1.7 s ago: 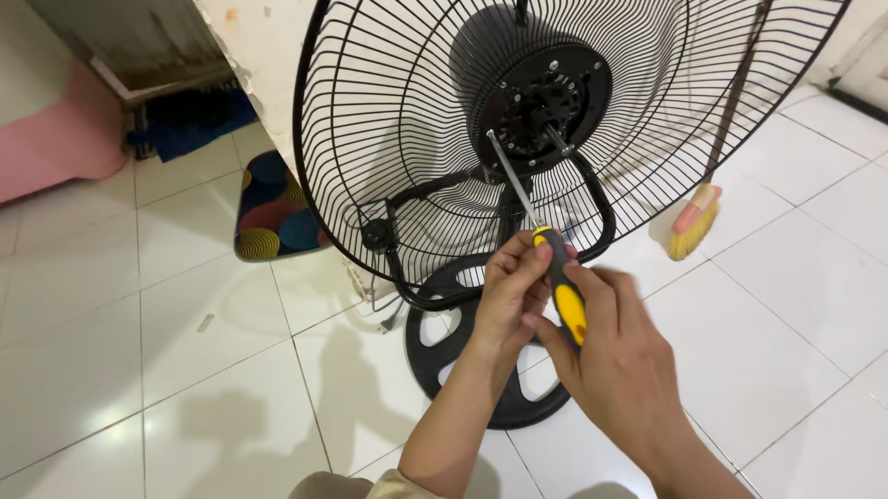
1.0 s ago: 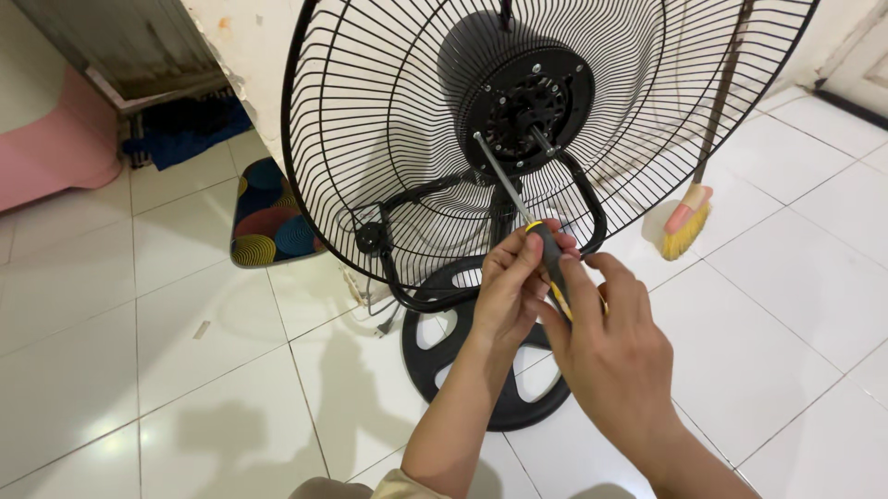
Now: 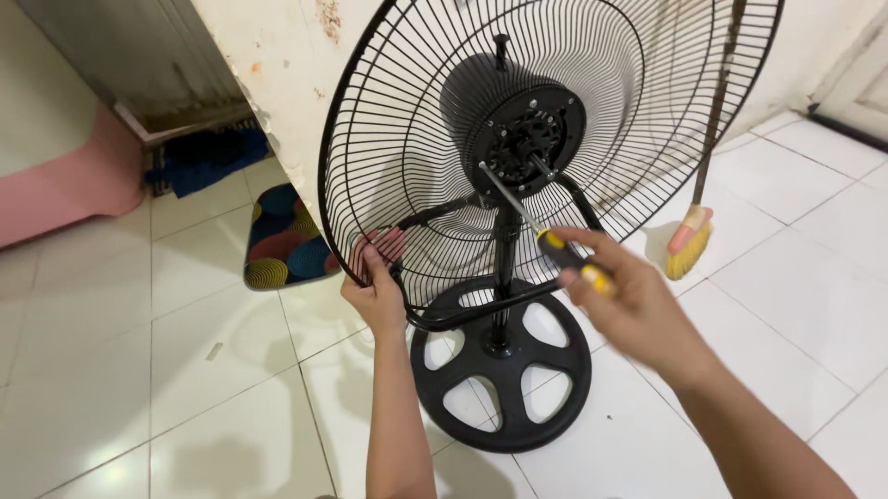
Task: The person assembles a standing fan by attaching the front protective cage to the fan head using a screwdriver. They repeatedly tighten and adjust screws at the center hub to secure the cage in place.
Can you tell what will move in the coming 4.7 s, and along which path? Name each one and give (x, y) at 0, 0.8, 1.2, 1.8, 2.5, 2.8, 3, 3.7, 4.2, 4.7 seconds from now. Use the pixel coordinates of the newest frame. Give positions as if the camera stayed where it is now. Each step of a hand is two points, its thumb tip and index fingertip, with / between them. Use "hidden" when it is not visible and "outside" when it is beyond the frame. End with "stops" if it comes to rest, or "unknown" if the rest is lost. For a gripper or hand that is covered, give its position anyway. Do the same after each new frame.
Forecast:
yellow and black screwdriver: (544, 236) (555, 238) (567, 231) (570, 227) (569, 233) (572, 232) (576, 223) (553, 239) (557, 229) (553, 228)
left hand: (368, 245)/(376, 231) (373, 249)/(378, 236) (376, 245)/(381, 233) (404, 264)/(387, 236) (408, 261)/(397, 237) (406, 262)/(393, 237) (368, 237)/(355, 210) (360, 196)/(369, 178) (372, 264)/(364, 210) (398, 279)/(386, 218)
right hand: (567, 278)/(557, 237) (593, 290)/(572, 255) (594, 258)/(588, 236) (609, 265)/(590, 221) (587, 260)/(579, 249) (591, 279)/(600, 237) (592, 261)/(599, 224) (570, 250)/(563, 268) (580, 274)/(579, 225) (568, 272)/(569, 213)

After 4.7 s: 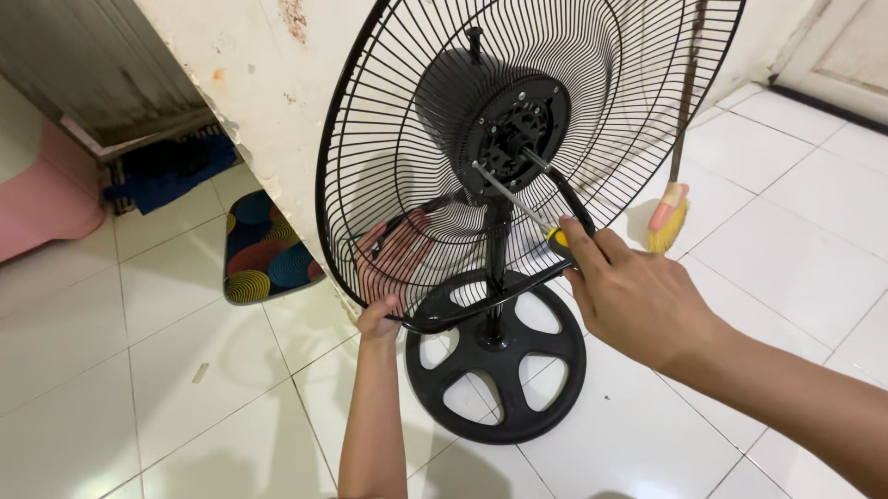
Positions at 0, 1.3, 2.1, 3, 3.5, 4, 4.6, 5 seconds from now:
yellow and black screwdriver: (554, 234) (559, 236) (550, 248) (564, 276) (590, 265) (576, 264) (583, 260) (590, 259)
left hand: (396, 299)/(376, 235) (394, 302)/(378, 237) (385, 302)/(372, 235) (445, 287)/(388, 290) (500, 265)/(476, 235) (532, 237)/(542, 228) (540, 232)/(545, 217) (390, 307)/(319, 341)
right hand: (573, 277)/(568, 218) (570, 275)/(573, 235) (564, 295)/(559, 248) (589, 346)/(578, 271) (615, 312)/(610, 269) (612, 313)/(609, 270) (627, 312)/(606, 275) (637, 305)/(599, 260)

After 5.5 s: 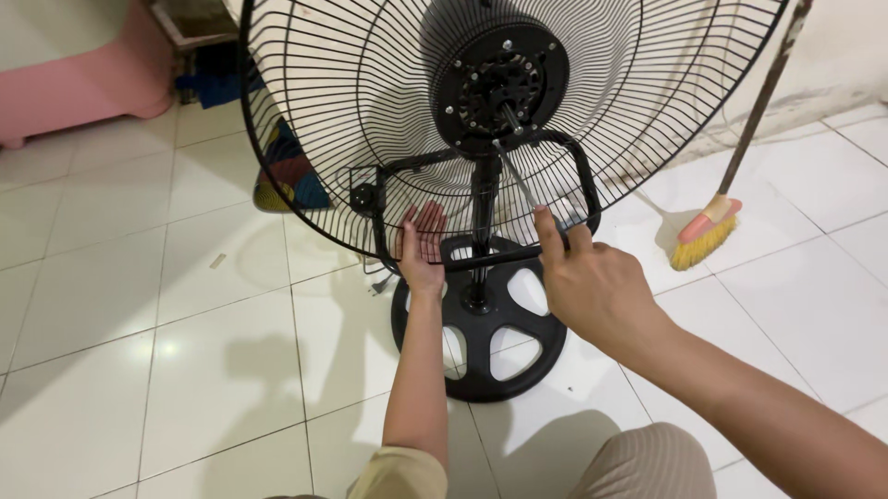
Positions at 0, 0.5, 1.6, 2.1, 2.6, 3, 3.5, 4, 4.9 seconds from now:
yellow and black screwdriver: (538, 211) (557, 213) (660, 273) (711, 361) (651, 421) (625, 427) (646, 387) (665, 303) (655, 168)
small metal screw: (570, 388) (570, 388) (570, 388) (570, 388) (570, 388) (583, 371) (604, 344) (630, 310) hidden
left hand: (408, 223)/(416, 206) (412, 226)/(419, 208) (531, 287)/(533, 281) (592, 360)/(591, 357) (592, 400)/(597, 393) (593, 394)/(597, 395) (613, 389)/(615, 388) (625, 309)/(632, 310) (554, 159)/(575, 153)
right hand: (556, 263)/(548, 208) (581, 234)/(563, 215) (654, 314)/(646, 287) (685, 378)/(692, 376) (640, 441)/(646, 432) (621, 448)/(632, 430) (626, 399)/(635, 395) (638, 312)/(639, 309) (606, 172)/(610, 167)

